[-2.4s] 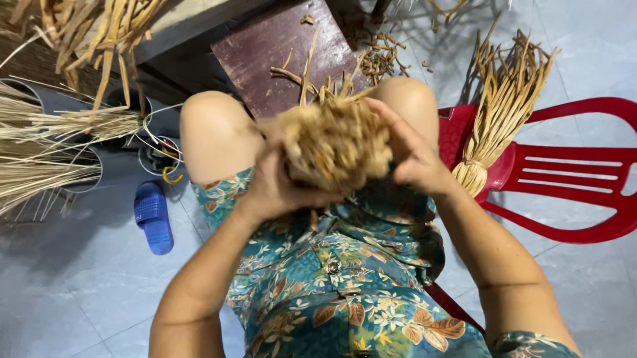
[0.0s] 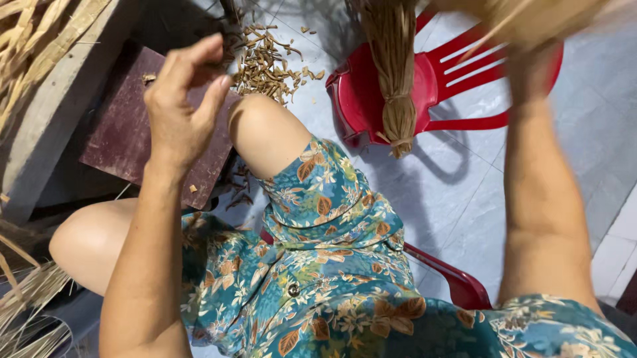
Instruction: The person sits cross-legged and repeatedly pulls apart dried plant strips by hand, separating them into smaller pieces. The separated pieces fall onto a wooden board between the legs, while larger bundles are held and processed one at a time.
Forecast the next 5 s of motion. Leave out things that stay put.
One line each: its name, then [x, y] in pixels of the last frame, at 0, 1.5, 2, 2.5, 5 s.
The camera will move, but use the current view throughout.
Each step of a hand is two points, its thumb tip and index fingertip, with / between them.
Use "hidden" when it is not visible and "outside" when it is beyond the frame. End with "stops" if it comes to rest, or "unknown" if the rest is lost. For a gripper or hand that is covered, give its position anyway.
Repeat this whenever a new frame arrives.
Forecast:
large tied bundle of dried stalks: [527, 18] [378, 62] [377, 66] [337, 58] [337, 58]
left hand: [224, 80]/[215, 41] [228, 122]/[223, 99] [219, 127]/[213, 104] outside/[34, 357] outside
right hand: [489, 37]/[505, 1] [355, 125]/[367, 75] [356, 130]/[369, 83] [323, 58]/[315, 44] [50, 20]/outside

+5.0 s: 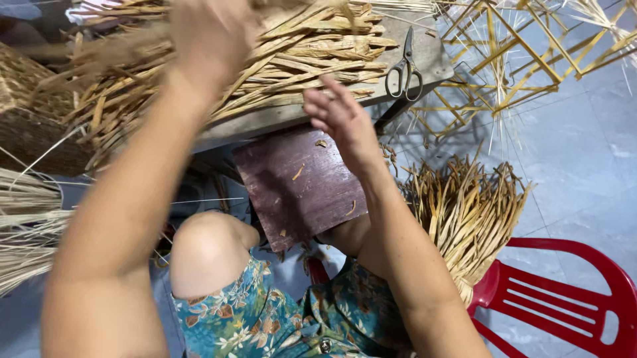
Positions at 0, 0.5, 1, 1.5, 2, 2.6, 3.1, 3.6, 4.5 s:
small handful of dried stalks: [159, 42] [344, 126] [333, 150] [336, 155] [343, 163] [346, 162] [337, 182] [340, 169] [340, 175]
left hand: [244, 4]/outside [339, 162]/[337, 148] [337, 161]/[346, 166] [339, 171]/[342, 182] [339, 182]/[343, 187] [334, 177]/[336, 187] [317, 151]/[335, 160] [315, 153]/[329, 166] [315, 140]/[324, 146]
right hand: [329, 99]/[325, 76] [329, 141]/[324, 110] [375, 130]/[354, 105] [381, 137]/[362, 118] [414, 135]/[380, 118] [396, 125]/[388, 127] [400, 130]/[386, 124] [362, 141]/[351, 133] [340, 143]/[337, 131]

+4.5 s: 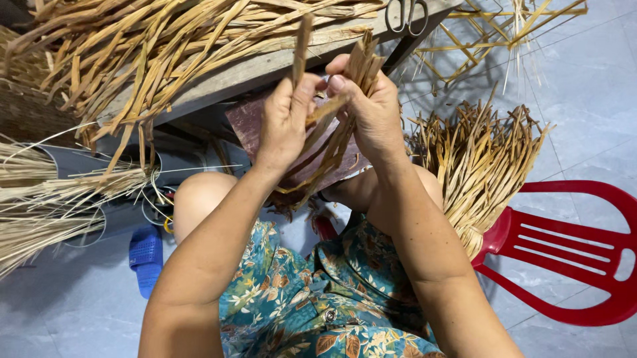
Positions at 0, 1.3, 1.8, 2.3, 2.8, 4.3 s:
small handful of dried stalks: [338, 119] [337, 115] [337, 118] [310, 107] [293, 101] hidden
single flat dried strip: hidden hidden hidden hidden [333, 104] [319, 147]
left hand: [308, 82]/[319, 89] [357, 138]/[344, 105] [356, 134]/[352, 125] [333, 111]/[337, 110] [312, 92]/[313, 100] unknown
right hand: [335, 82]/[332, 69] [398, 70]/[428, 11] [343, 83]/[340, 68] [339, 89]/[341, 80] [399, 50]/[396, 50] [347, 203]/[343, 198]

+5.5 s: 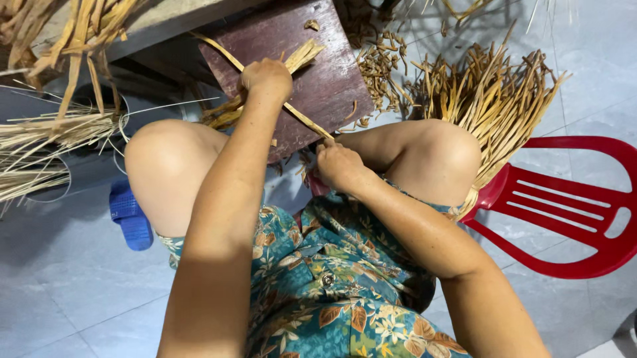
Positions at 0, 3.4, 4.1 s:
handful of long dried stalks: hidden [355, 7] outside
left hand: [278, 76]/[277, 76] outside outside
right hand: [322, 161]/[324, 155] outside outside

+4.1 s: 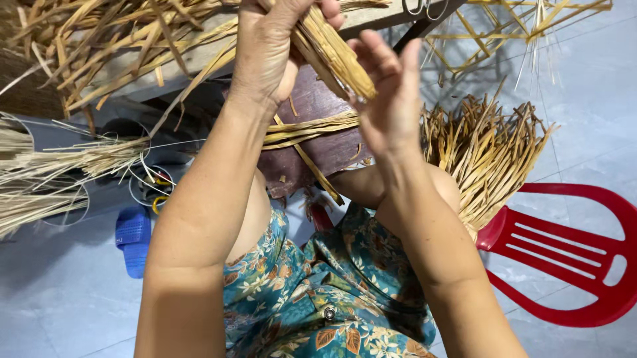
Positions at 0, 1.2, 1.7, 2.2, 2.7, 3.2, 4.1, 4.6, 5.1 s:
handful of long dried stalks: [318, 42] [284, 57] [290, 59] [189, 80] [256, 131] [237, 124] [272, 105] stops
left hand: outside/[319, 4] [285, 44]/[336, 12] [300, 6]/[321, 19] unknown
right hand: [420, 44]/[365, 36] [336, 79]/[329, 70] [315, 88]/[318, 76] [370, 77]/[379, 68] [358, 104]/[354, 92] [343, 127]/[338, 88] [321, 123]/[313, 90] [314, 126]/[306, 95] [313, 47]/[308, 11]

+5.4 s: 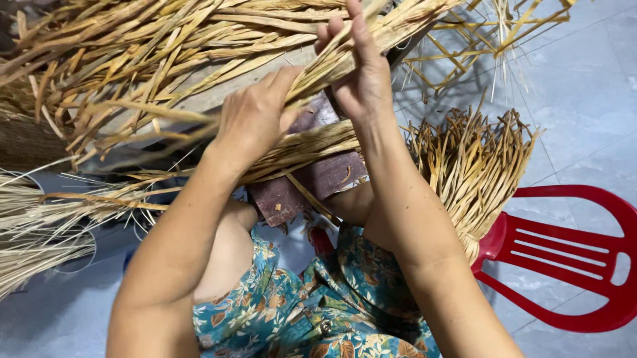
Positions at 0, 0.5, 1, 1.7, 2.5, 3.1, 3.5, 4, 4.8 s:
handful of broad dried stalks: [314, 78] [307, 88] [310, 90] [311, 100] [315, 113] [312, 105] [310, 96] [317, 110] [331, 90]
left hand: [307, 112]/[295, 62] [303, 122]/[318, 111] [301, 115]/[314, 112] [309, 136]/[317, 111] [309, 153]/[330, 119] [318, 147]/[328, 109] [317, 131]/[312, 87] [323, 148]/[327, 101] [252, 140]/[256, 112]
right hand: [361, 21]/[347, 2] [358, 74]/[351, 24] [327, 98]/[319, 83] [443, 60]/[433, 6] [393, 83]/[386, 38] [372, 76]/[369, 54] [350, 88]/[362, 74] [402, 83]/[384, 28] [464, 43]/[448, 55]

